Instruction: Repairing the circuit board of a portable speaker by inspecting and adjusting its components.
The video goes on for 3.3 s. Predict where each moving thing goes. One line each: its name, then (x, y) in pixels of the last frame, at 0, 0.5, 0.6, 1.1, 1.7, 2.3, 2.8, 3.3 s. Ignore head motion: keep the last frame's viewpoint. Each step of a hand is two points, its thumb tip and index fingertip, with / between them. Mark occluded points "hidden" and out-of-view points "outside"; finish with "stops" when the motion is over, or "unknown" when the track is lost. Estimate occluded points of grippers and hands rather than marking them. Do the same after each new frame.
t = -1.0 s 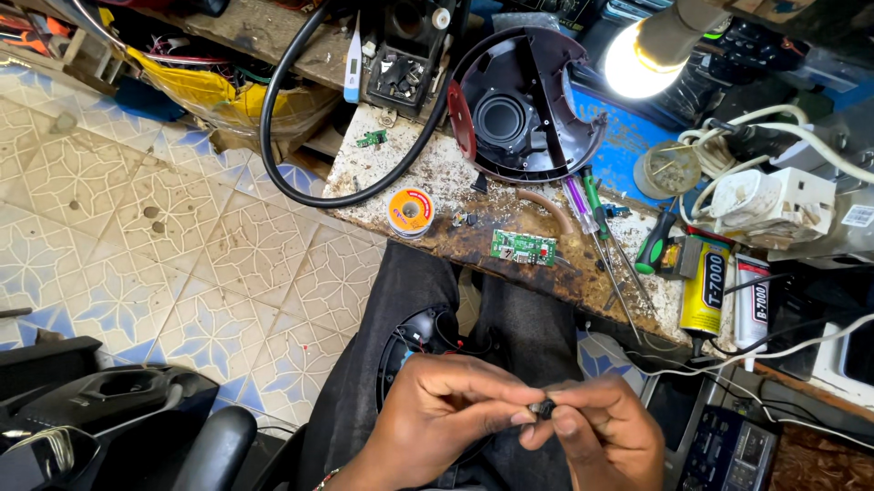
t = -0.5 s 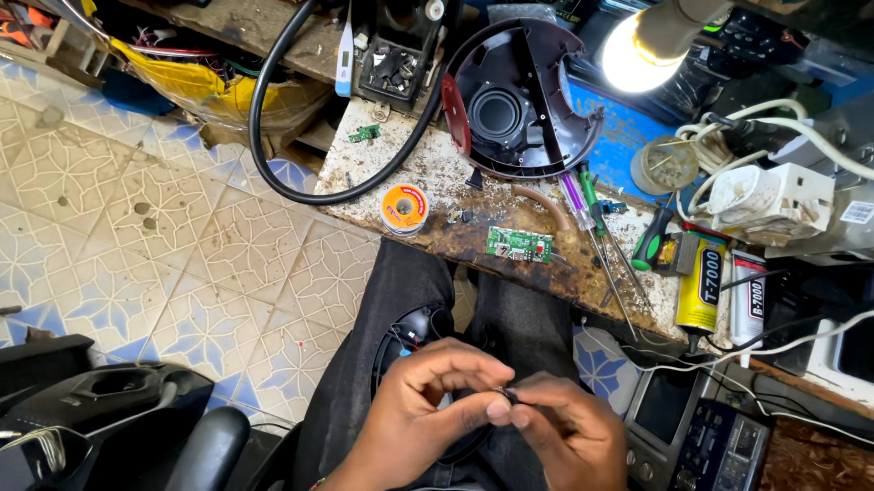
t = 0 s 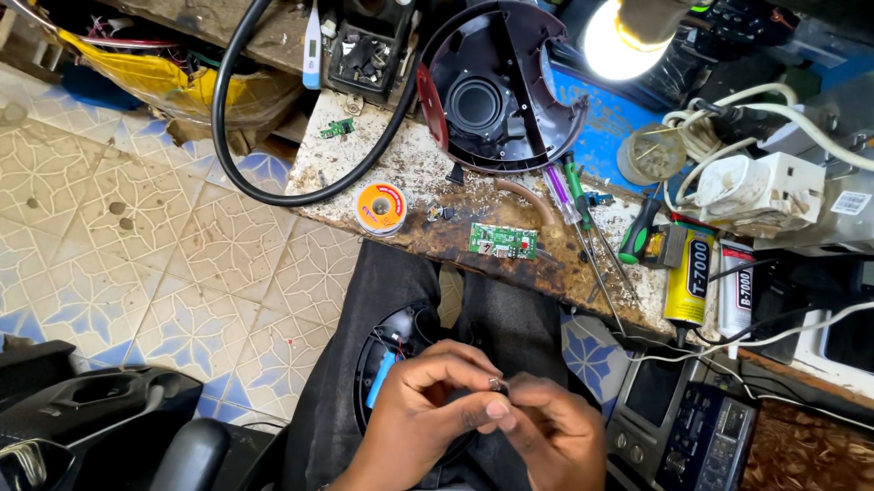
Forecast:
green circuit board: (503, 241) (503, 241) (503, 241) (503, 241) (503, 241) (521, 248) (511, 310) (510, 325)
small black and metal connector: (498, 387) (523, 403) (524, 406) (524, 412) (484, 316) (496, 307) (504, 362) (496, 369)
left hand: (505, 406)/(496, 394) (532, 423)/(511, 407) (535, 427)/(512, 410) (535, 435)/(515, 415) (483, 330)/(480, 322) (493, 319)/(496, 310) (509, 377)/(508, 358) (502, 384)/(501, 365)
right hand: (501, 415)/(494, 416) (529, 428)/(518, 403) (531, 429)/(519, 417) (531, 433)/(514, 423) (531, 271)/(534, 225) (540, 277)/(551, 252) (543, 353)/(550, 325) (542, 375)/(551, 346)

